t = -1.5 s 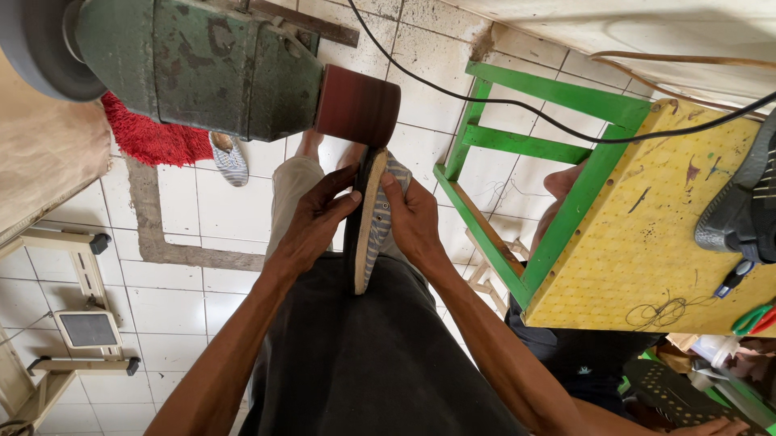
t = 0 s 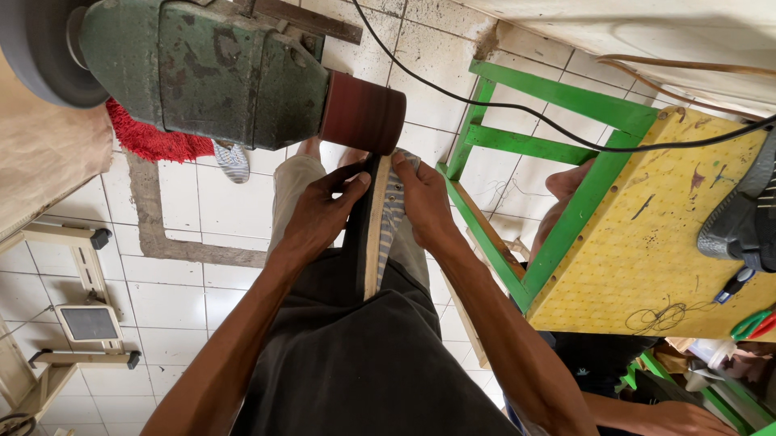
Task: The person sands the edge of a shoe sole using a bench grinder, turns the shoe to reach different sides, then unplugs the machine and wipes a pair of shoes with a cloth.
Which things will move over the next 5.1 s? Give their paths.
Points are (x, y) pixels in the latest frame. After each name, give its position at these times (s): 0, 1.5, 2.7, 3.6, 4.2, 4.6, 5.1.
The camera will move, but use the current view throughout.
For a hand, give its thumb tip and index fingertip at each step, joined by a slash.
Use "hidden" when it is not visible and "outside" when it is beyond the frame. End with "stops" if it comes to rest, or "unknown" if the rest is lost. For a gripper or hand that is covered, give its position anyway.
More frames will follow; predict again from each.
grey and white striped shoe with black sole: (378, 223) (376, 218) (382, 205) (377, 208) stops
left hand: (368, 176)/(362, 172) (372, 196)/(369, 171) (376, 200)/(372, 173) (375, 175)/(372, 161) (375, 191)/(374, 168) (379, 181)/(375, 165) (378, 174)/(374, 161)
right hand: (397, 160)/(388, 181) (396, 179)/(389, 198) (396, 181)/(384, 200) (393, 162)/(385, 178) (391, 173)/(383, 191) (395, 164)/(387, 183) (392, 159)/(388, 178)

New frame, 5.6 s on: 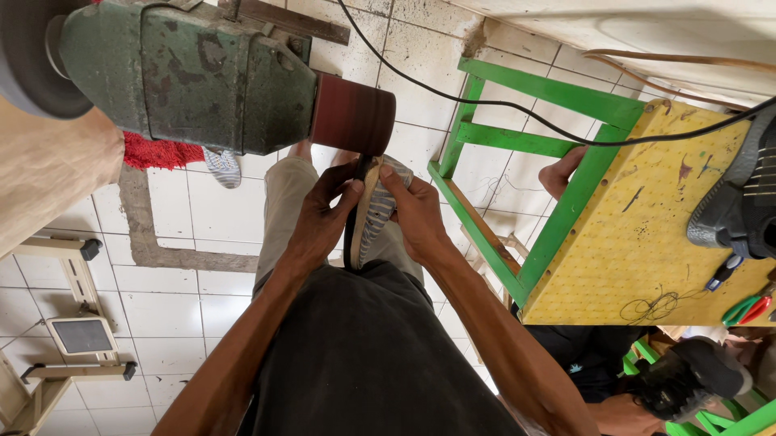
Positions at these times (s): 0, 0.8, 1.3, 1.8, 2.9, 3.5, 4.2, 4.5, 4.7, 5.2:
grey and white striped shoe with black sole: (370, 211) (383, 186) (381, 179) (380, 176) (385, 163) stops
left hand: (362, 189)/(364, 170) (371, 204)/(366, 172) (372, 185)/(365, 159) (369, 196)/(363, 162) (366, 187)/(365, 166) (364, 188)/(361, 166) (363, 202)/(359, 176) (366, 210)/(360, 186) (370, 189)/(364, 170) (366, 196)/(361, 174)
right hand: (384, 173)/(376, 192) (389, 177)/(381, 187) (387, 167)/(378, 175) (385, 175)/(371, 178) (384, 174)/(374, 183) (379, 173)/(372, 183) (383, 193)/(374, 194) (385, 206)/(377, 206) (385, 183)/(376, 187) (384, 195)/(375, 199)

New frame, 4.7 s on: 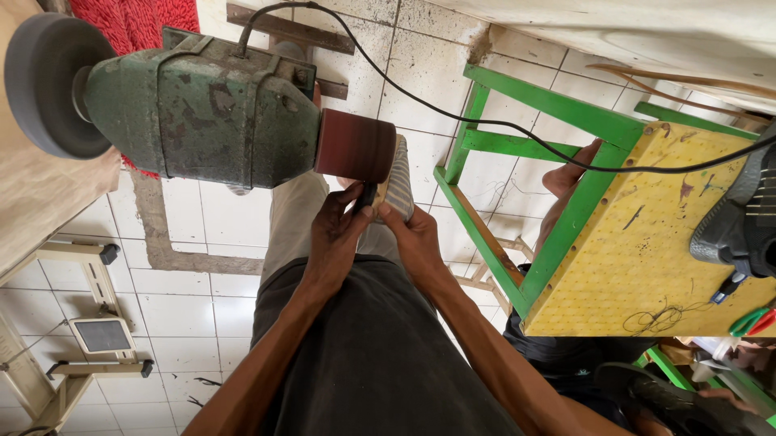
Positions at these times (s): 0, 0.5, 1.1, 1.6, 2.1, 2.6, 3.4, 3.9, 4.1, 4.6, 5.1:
grey and white striped shoe with black sole: (388, 185) (389, 190) (389, 199) (389, 207) (390, 189) (390, 185) (388, 202) (387, 213) (386, 207) stops
left hand: (371, 217)/(365, 197) (367, 224)/(362, 202) (364, 238)/(359, 216) (365, 254)/(358, 231) (367, 213)/(366, 197) (366, 199)/(365, 191) (358, 234)/(359, 215) (371, 252)/(364, 233) (371, 244)/(361, 224) (373, 213)/(364, 203) (375, 219)/(366, 205)
right hand: (385, 210)/(376, 213) (384, 221)/(376, 223) (381, 233)/(373, 235) (383, 246)/(375, 249) (384, 204)/(376, 215) (381, 192)/(378, 209) (379, 230)/(374, 236) (394, 215)/(380, 220) (395, 206)/(383, 209) (398, 187)/(389, 192) (394, 190)/(385, 195)

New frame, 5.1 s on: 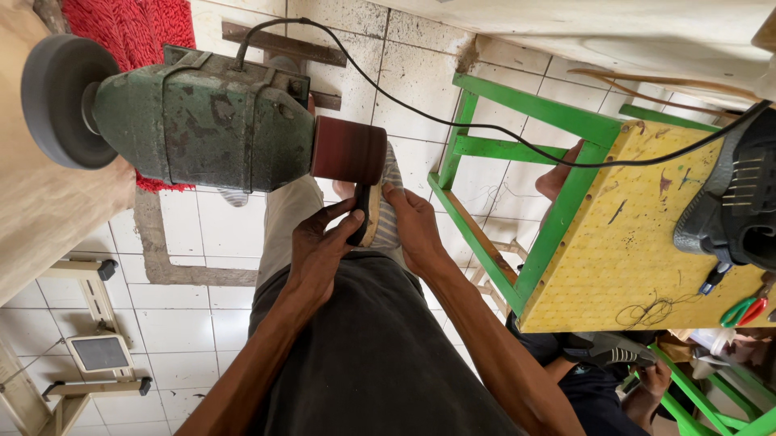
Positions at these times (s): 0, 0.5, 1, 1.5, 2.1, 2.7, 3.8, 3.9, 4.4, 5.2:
grey and white striped shoe with black sole: (377, 202) (377, 211) (375, 219) (376, 226) (373, 243) (379, 241) (382, 210) (382, 211) (380, 223) (380, 236)
left hand: (369, 216)/(360, 204) (362, 229)/(353, 215) (364, 240)/(353, 225) (366, 253)/(355, 236) (355, 286)/(351, 261) (373, 279)/(360, 252) (381, 206)/(363, 194) (380, 208)/(363, 196) (377, 225)/(358, 209) (373, 262)/(357, 233)
right hand: (387, 191)/(379, 197) (388, 202)/(378, 205) (384, 207)/(374, 211) (384, 216)/(374, 219) (384, 247)/(374, 264) (391, 184)/(369, 200) (385, 160)/(358, 171) (385, 160)/(359, 174) (385, 164)/(368, 177) (380, 170)/(357, 197)

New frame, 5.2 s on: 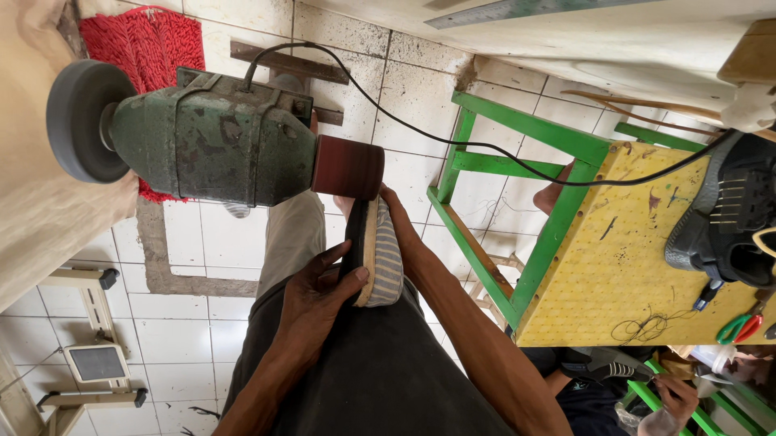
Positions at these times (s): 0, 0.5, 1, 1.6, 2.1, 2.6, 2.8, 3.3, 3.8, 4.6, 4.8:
grey and white striped shoe with black sole: (376, 251) (372, 263) (372, 271) (372, 262) (369, 271) (370, 280) (370, 271) (372, 270) (372, 279) (366, 282) (362, 282)
left hand: (367, 276)/(353, 248) (365, 300)/(351, 265) (367, 247)/(349, 228) (368, 234)/(352, 221) (367, 249)/(351, 230) (368, 252)/(351, 237) (370, 232)/(355, 225) (369, 232)/(354, 225) (367, 249)/(354, 234) (357, 271)/(347, 241) (359, 274)/(349, 243)
right hand: (377, 187)/(354, 213) (376, 195)/(351, 211) (382, 208)/(364, 216) (379, 197)/(367, 203) (375, 204)/(371, 203) (372, 216)/(374, 204) (375, 202)/(374, 198) (374, 212)/(369, 208) (372, 209)/(372, 196) (374, 234)/(381, 204) (375, 239)/(381, 207)

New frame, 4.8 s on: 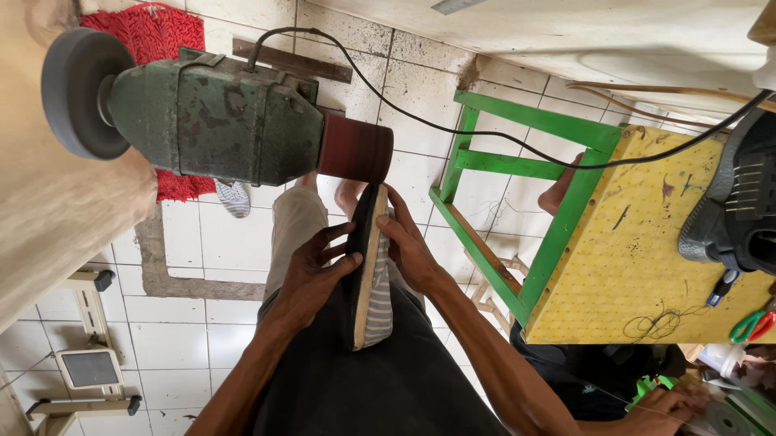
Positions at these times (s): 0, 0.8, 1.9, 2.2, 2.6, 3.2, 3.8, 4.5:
grey and white striped shoe with black sole: (369, 268) (375, 250) (374, 261) (374, 262) (371, 265) (367, 265) (367, 257) (367, 255)
left hand: (366, 258)/(356, 227) (375, 208)/(362, 201) (371, 238)/(360, 221) (367, 240)/(356, 222) (368, 246)/(357, 222) (361, 256)/(354, 230) (371, 220)/(357, 208) (373, 216)/(360, 204)
right hand: (382, 222)/(388, 193) (386, 175)/(378, 172) (385, 196)/(384, 182) (384, 205)/(385, 187) (382, 211)/(388, 190) (377, 222)/(387, 189) (374, 210)/(384, 187) (371, 209)/(384, 183)

